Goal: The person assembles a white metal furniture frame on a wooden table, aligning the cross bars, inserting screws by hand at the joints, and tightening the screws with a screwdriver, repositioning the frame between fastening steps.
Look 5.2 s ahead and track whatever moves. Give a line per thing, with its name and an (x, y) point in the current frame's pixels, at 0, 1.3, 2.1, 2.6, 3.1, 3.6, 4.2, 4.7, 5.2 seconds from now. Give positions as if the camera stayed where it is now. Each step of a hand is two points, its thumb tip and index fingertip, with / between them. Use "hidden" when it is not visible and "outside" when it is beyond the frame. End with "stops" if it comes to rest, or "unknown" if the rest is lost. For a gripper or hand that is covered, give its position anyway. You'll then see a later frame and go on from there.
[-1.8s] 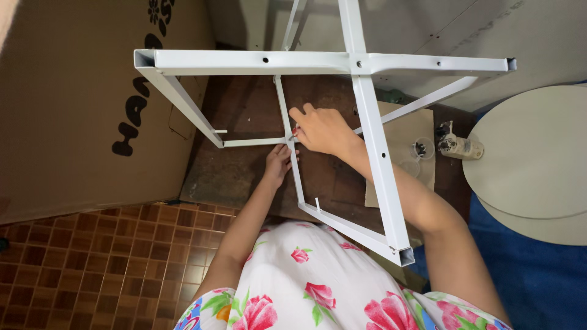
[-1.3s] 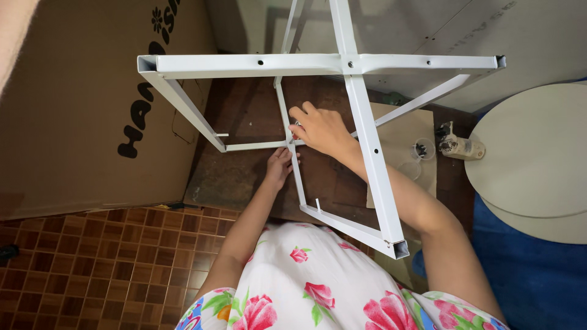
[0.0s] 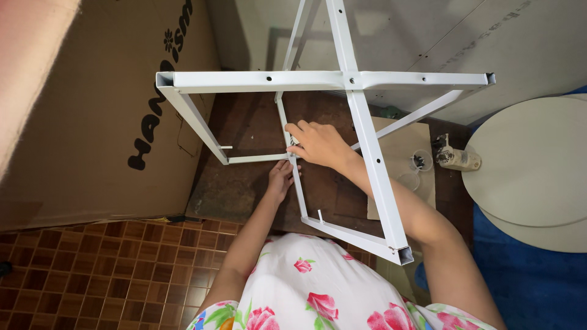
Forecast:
white metal furniture frame: (352, 82) (345, 82) (344, 69) (336, 66) (339, 71) (344, 73) (347, 71) stops
right hand: (292, 149)/(291, 128) (292, 153)/(295, 133) (291, 149)/(292, 135) (300, 145)/(288, 137) (301, 140)/(300, 131) (305, 142)/(307, 125) (305, 139)/(304, 123) (309, 135)/(304, 120) (298, 140)/(300, 123)

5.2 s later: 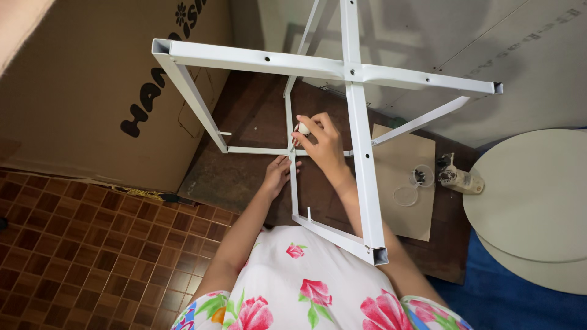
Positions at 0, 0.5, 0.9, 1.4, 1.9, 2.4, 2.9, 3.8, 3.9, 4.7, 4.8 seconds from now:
white metal furniture frame: (353, 73) (358, 85) (363, 93) (364, 82) (355, 72) (355, 72) (357, 76) (366, 88) (367, 87) (390, 98) (389, 98)
left hand: (289, 161)/(292, 154) (290, 161)/(293, 153) (290, 164)/(293, 155) (286, 162)/(285, 153) (300, 144)/(298, 134) (303, 144)/(298, 130) (293, 169)/(292, 138) (296, 168)/(292, 138) (296, 167)/(292, 138) (298, 166)/(291, 141) (299, 167)/(290, 146)
right hand: (294, 134)/(299, 117) (295, 137)/(305, 130) (290, 135)/(286, 114) (307, 125)/(308, 121) (307, 137)/(294, 131) (301, 140)/(301, 120) (304, 142)/(299, 130) (304, 146)/(312, 138) (303, 144)/(309, 135) (302, 146)/(299, 139) (295, 145)/(294, 136)

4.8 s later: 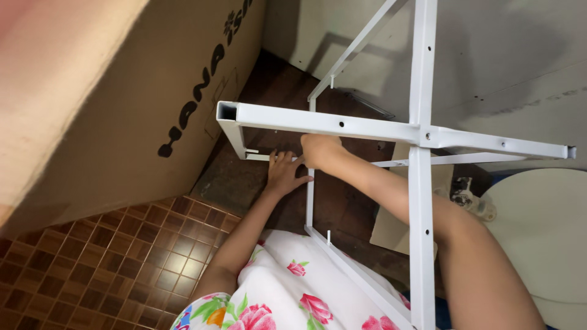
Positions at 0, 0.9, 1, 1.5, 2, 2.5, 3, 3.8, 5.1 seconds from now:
white metal furniture frame: (425, 137) (414, 136) (416, 137) (423, 155) (437, 155) (436, 161) (440, 153) (385, 129) (420, 128)
red-handled screwdriver: hidden (323, 166) (323, 160) hidden hidden hidden hidden (364, 234) (375, 234)
left hand: (311, 180)/(305, 156) (321, 167)/(323, 154) (314, 169)/(313, 158) (311, 172)/(309, 164) (312, 170)/(311, 161) (311, 170)/(310, 166) (310, 166)/(306, 159) (303, 159)/(301, 161) (334, 241)/(322, 224)
right hand: (313, 161)/(313, 151) (332, 163)/(332, 157) (336, 159)/(331, 156) (322, 170)/(321, 160) (333, 160)/(327, 154) (318, 160)/(323, 160) (317, 136)/(325, 134) (372, 260)/(348, 248) (346, 244)/(350, 220)

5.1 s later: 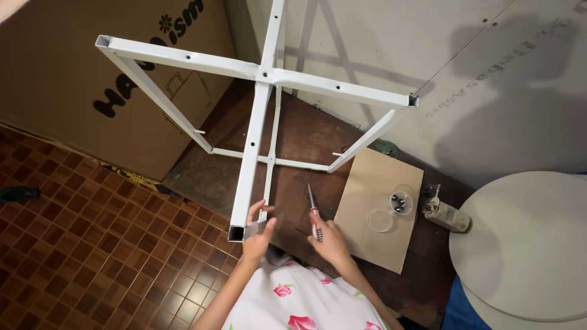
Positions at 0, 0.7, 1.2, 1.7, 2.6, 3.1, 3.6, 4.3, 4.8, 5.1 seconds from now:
white metal furniture frame: (265, 77) (265, 74) (264, 72) (273, 73) (258, 67) (256, 66) (262, 68) (269, 73) (268, 78) (264, 86)
small silver screw: hidden hidden hidden hidden hidden hidden hidden hidden (365, 138) (289, 87)
left hand: (274, 219)/(264, 203) (265, 209)/(269, 221) (264, 212)/(264, 223) (272, 212)/(271, 216) (248, 88)/(243, 63) (250, 85)/(243, 64) (258, 94)/(250, 68) (269, 93)/(252, 64) (265, 95)/(253, 70) (265, 106)/(256, 80)
right hand: (310, 239)/(315, 214) (344, 164)/(374, 149) (348, 139)/(351, 132) (346, 143)/(350, 132) (401, 213)/(405, 209) (389, 198)/(386, 195) (383, 196)/(381, 193) (398, 188)/(402, 186) (368, 134)/(380, 132) (287, 66)/(292, 62)

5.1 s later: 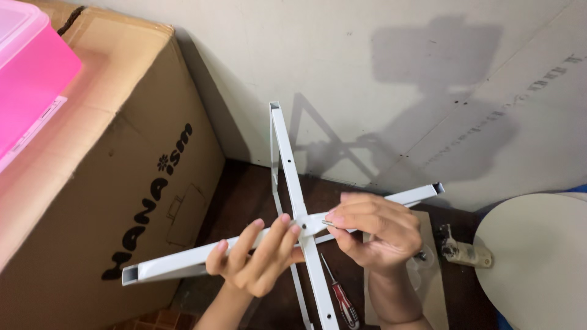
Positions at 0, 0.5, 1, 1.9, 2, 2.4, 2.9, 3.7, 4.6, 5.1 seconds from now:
white metal furniture frame: (305, 226) (300, 223) (308, 238) (302, 218) (304, 217) (304, 208) (311, 212) (311, 220) (374, 275) (309, 199)
red-handled screwdriver: (340, 295) (340, 295) (340, 295) (340, 295) (340, 295) (340, 295) (341, 294) (343, 282) stops
small silver screw: (327, 223) (316, 220) (323, 237) (306, 219) (304, 217) hidden hidden hidden hidden hidden
left hand: (310, 245)/(295, 223) (302, 240)/(292, 216) (274, 243)/(296, 241) (314, 233)/(295, 215) (314, 231)/(296, 213) (307, 219)/(301, 202) (309, 224)/(310, 208) (268, 156)/(268, 131) (252, 219)/(252, 207) (265, 237)/(274, 231)
right hand: (334, 221)/(338, 218) (317, 212)/(321, 206) (323, 230)/(329, 220) (319, 216)/(305, 206) (334, 213)/(317, 199) (377, 267)/(369, 258) (346, 302)/(339, 291) (336, 267)/(347, 249) (521, 322)/(573, 321) (351, 198)/(345, 182)

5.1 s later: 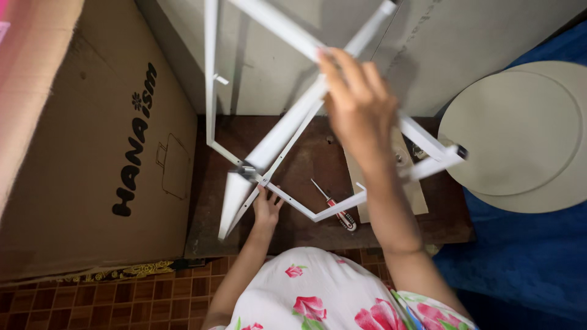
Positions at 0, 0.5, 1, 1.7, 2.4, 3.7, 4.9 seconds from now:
white metal furniture frame: (293, 124) (267, 142) (253, 132) (229, 137) (229, 159) (277, 144) (296, 136)
left hand: (260, 185)/(268, 180) (261, 189)/(272, 184) (260, 194)/(268, 188) (261, 193)/(267, 189) (265, 191)/(273, 188) (275, 192)/(281, 188) (278, 193)/(284, 189)
right hand: (330, 79)/(321, 56) (265, 107)/(253, 91) (350, 238)/(345, 234) (406, 156)/(401, 148) (401, 165)/(401, 153) (406, 153)/(402, 147) (407, 146)/(409, 144)

